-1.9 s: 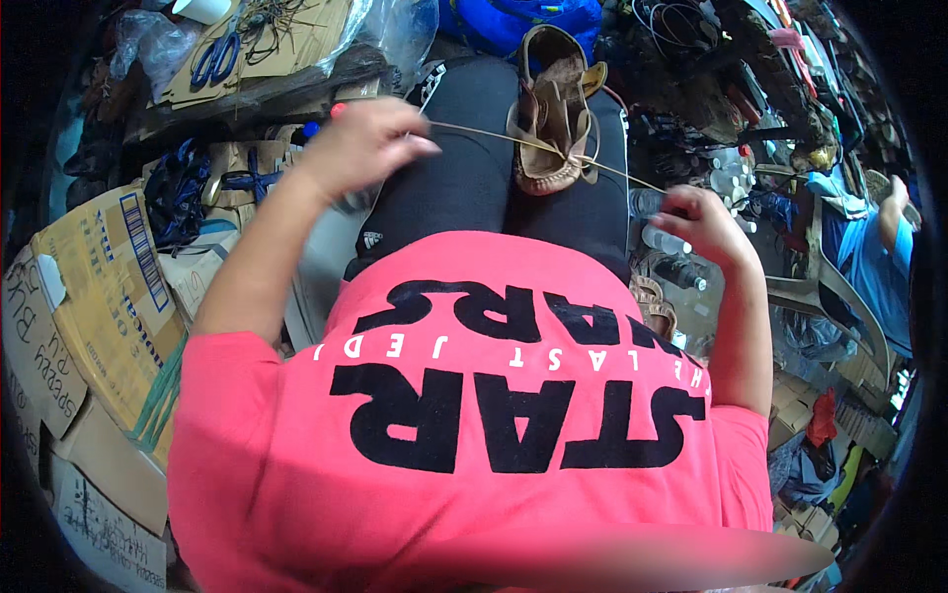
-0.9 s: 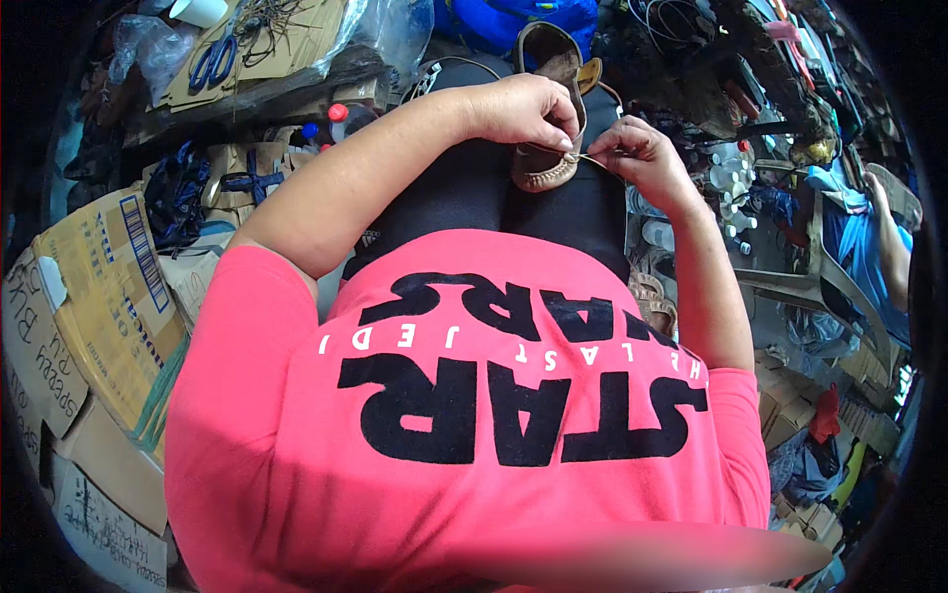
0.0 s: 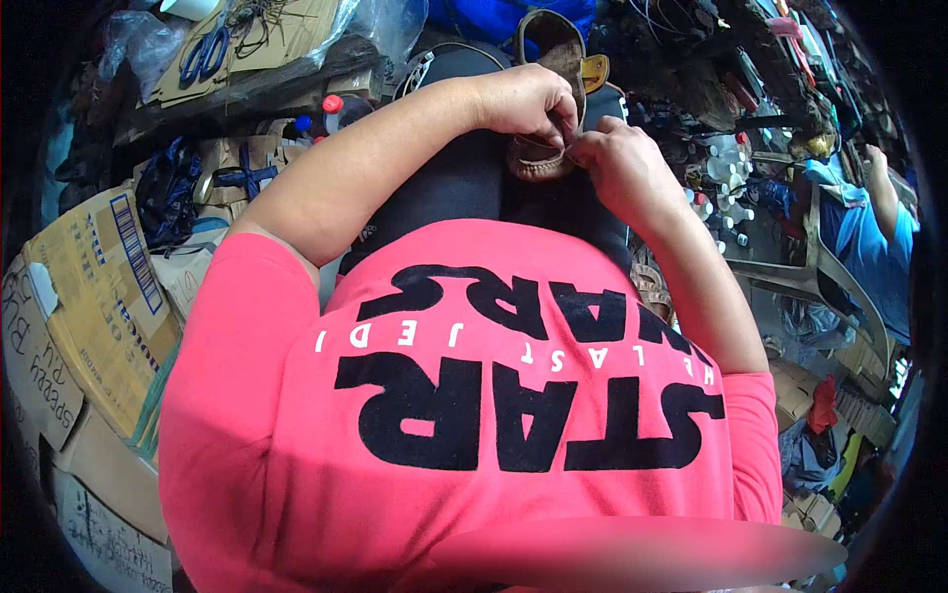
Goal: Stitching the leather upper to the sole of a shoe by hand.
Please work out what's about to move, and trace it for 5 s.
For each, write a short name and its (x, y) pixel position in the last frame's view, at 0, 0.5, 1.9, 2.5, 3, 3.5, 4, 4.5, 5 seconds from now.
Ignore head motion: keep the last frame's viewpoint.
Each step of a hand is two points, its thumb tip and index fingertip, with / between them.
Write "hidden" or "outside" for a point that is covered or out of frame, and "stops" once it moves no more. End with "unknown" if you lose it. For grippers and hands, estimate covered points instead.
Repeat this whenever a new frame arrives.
tan stitching thread: (564, 150) (564, 144) (555, 129) (540, 124) (556, 127) (587, 155) (575, 141) (569, 139) (582, 144)
left hand: (550, 146)/(567, 138) (550, 144)/(564, 132) (511, 26)/(482, 28) (516, 51)/(499, 35) (567, 81)/(568, 65) (582, 131)/(574, 115) (570, 129)/(587, 129) (569, 130)/(587, 131) (569, 140)/(593, 135)
right hand: (592, 158)/(578, 154) (578, 153)/(577, 144) (637, 124)/(646, 85) (576, 142)/(594, 147) (576, 126)/(597, 122) (619, 175)/(632, 187) (614, 165)/(607, 152) (602, 158)/(596, 144) (610, 158)/(597, 145)

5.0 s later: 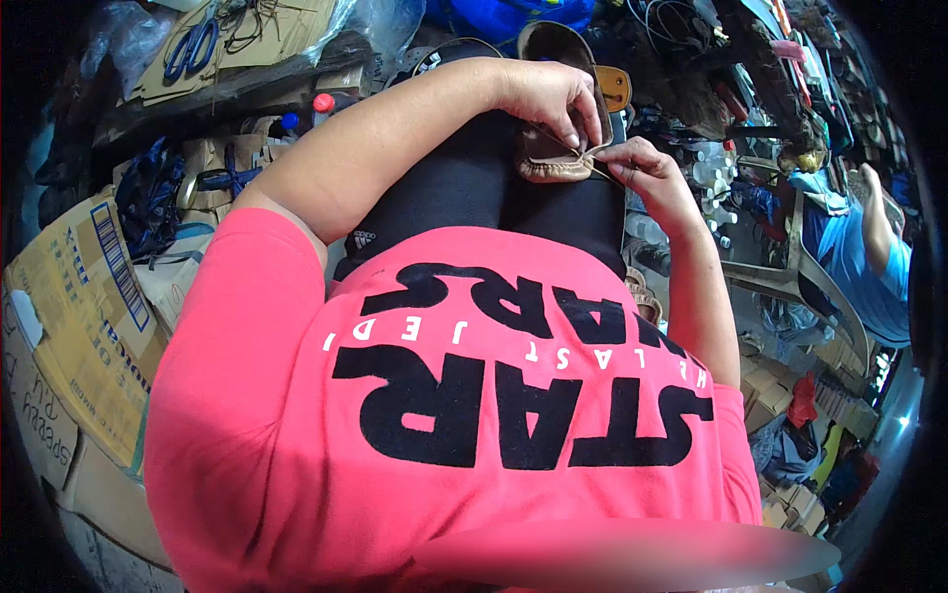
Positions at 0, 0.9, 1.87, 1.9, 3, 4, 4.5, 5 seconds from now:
tan stitching thread: (582, 156) (566, 146) (565, 147) (565, 147) (568, 147) (566, 154) (577, 156) (577, 156)
thin metal needle: hidden (543, 144) (557, 145) (556, 145) (567, 151) hidden hidden hidden
left hand: (570, 152)/(594, 147) (520, 143)/(527, 136) (534, 137)/(549, 135) (535, 138)/(550, 137) (538, 139)/(559, 142) (554, 150)/(555, 142) stops
right hand: (609, 171)/(597, 158) (604, 185)/(589, 157) (609, 172)/(587, 154) (609, 174)/(586, 154) (606, 180)/(584, 153) (578, 164)/(578, 156) (610, 177)/(612, 173) (621, 148)/(624, 140)

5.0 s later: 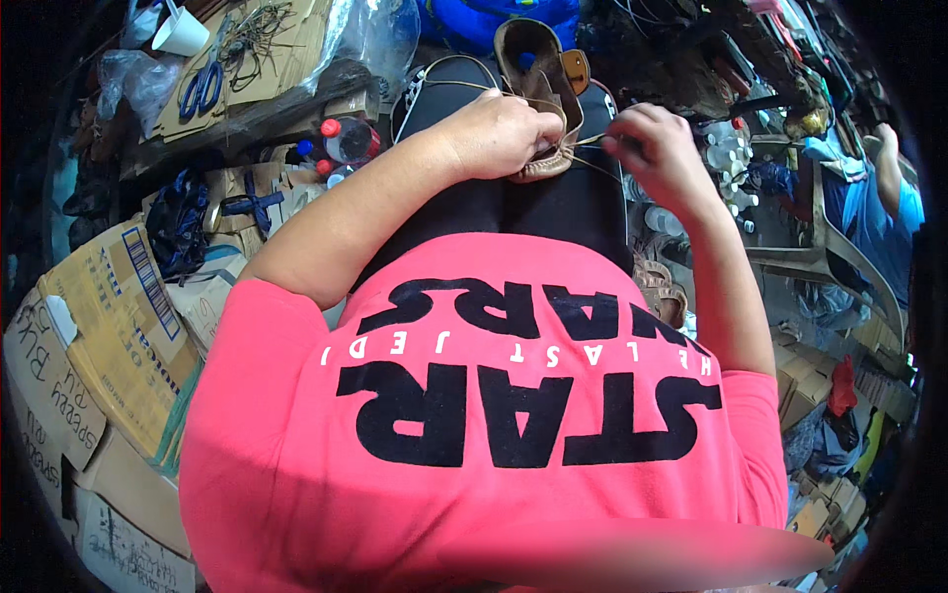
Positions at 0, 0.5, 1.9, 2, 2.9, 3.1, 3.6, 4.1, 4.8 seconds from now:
tan stitching thread: (572, 150) (552, 144) (573, 146) (573, 147) (563, 141) (553, 145) (562, 142) (572, 151) (569, 143)
left hand: (543, 146)/(542, 141) (419, 116)/(427, 115) (560, 141)/(564, 128) (560, 141)/(563, 130) (548, 135)/(562, 109) (488, 154)/(479, 136) (422, 22)/(404, 66) (564, 125)/(559, 102) (566, 127)/(574, 121)
right hand: (614, 135)/(617, 127) (671, 176)/(667, 172) (599, 146)/(594, 136) (597, 151)/(590, 144) (580, 154)/(576, 149) (681, 164)/(664, 157) (660, 219)/(676, 237) (613, 150)/(622, 138) (604, 160)/(598, 147)

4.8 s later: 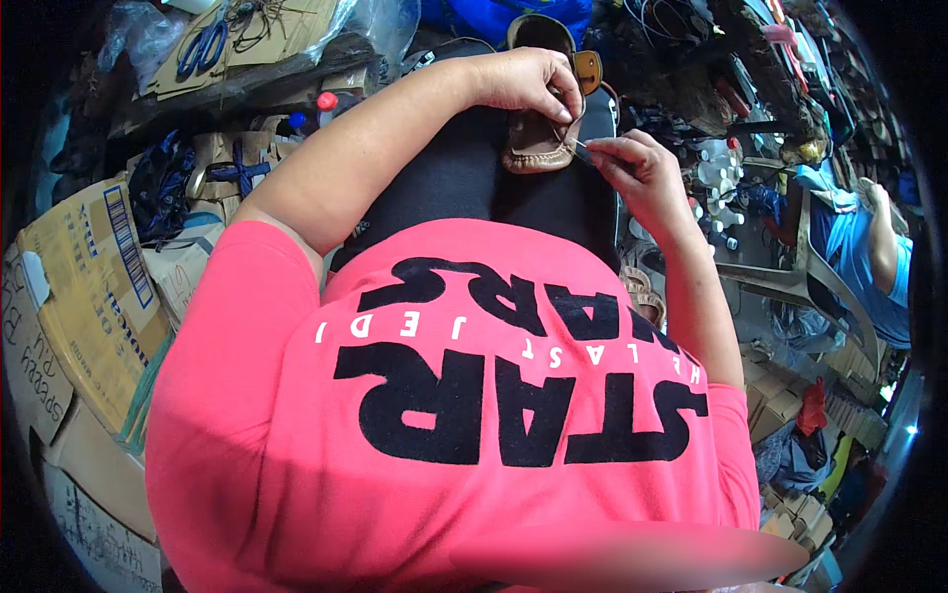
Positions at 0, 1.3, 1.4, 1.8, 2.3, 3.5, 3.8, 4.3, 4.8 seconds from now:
tan stitching thread: (566, 139) (545, 117) (549, 126) (553, 132) (541, 112) (495, 113) (540, 128) (535, 123) (549, 137)
left hand: (564, 123)/(572, 119) (512, 95)/(543, 89) (501, 120)/(526, 113) (513, 136)/(525, 128) (442, 193)/(456, 152) (372, 23)/(387, 30) (497, 124)/(510, 109) (491, 114)/(486, 110) (513, 131)/(518, 120)
right hand: (599, 160)/(594, 146) (589, 163)/(578, 147) (588, 167)/(574, 147) (588, 172)/(572, 148) (578, 157)/(571, 143) (553, 156)/(540, 145) (575, 153)/(573, 144) (586, 163)/(574, 149) (586, 165)/(573, 146)

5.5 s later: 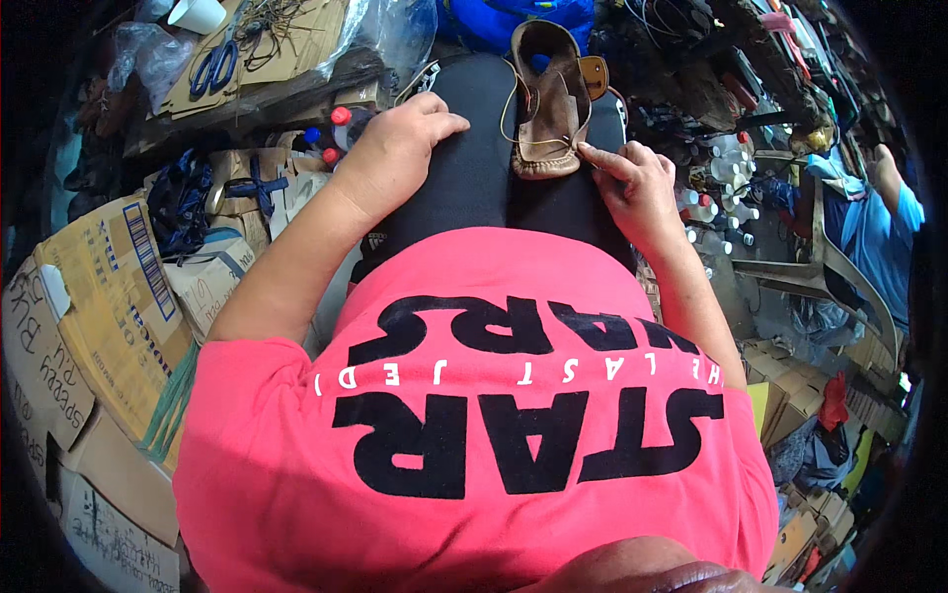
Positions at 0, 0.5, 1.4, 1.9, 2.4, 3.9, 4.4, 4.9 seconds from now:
tan stitching thread: (538, 139) (539, 138) (565, 138) (571, 137) (569, 136) (578, 147) stops
thin metal needle: (490, 139) (444, 138) (560, 138) (569, 142) hidden hidden hidden hidden
left hand: (433, 137)/(463, 126) (429, 150)/(443, 129) (531, 131)/(546, 133) (547, 131)/(559, 133) (557, 143)/(551, 134) (547, 137)/(552, 133) (518, 144)/(524, 143) (547, 144)/(548, 140)
right hand: (602, 178)/(583, 153) (603, 176)/(585, 150) (611, 150)/(589, 141) (606, 158)/(581, 140) (586, 152)/(579, 138) (615, 151)/(621, 142) (608, 161)/(611, 160) (607, 158)/(610, 157)

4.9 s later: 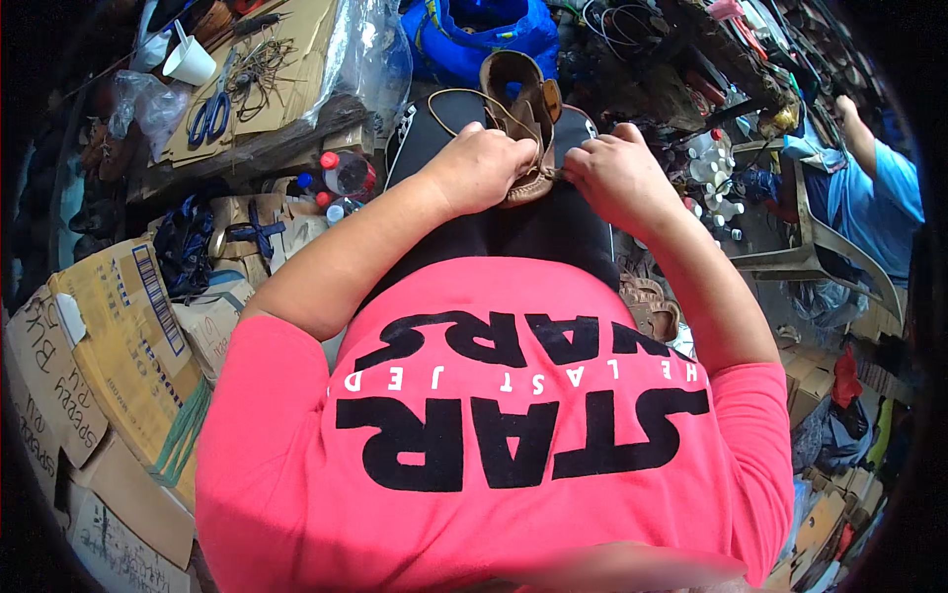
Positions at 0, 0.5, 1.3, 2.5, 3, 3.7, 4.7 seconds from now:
tan stitching thread: (547, 172) (530, 162) (532, 162) (544, 169) (543, 165) (536, 164) (563, 173)
left hand: (520, 169)/(521, 165) (397, 141)/(400, 140) (260, 146)/(255, 138) (532, 172)/(549, 165) (530, 158)/(539, 135) (415, 67)/(402, 111) (552, 152)/(537, 133)
right hand: (576, 175)/(579, 173) (652, 170)/(650, 171) (714, 242)/(712, 236) (577, 179)/(559, 172) (561, 172)/(563, 164) (639, 213)/(652, 226) (592, 197)/(604, 197)

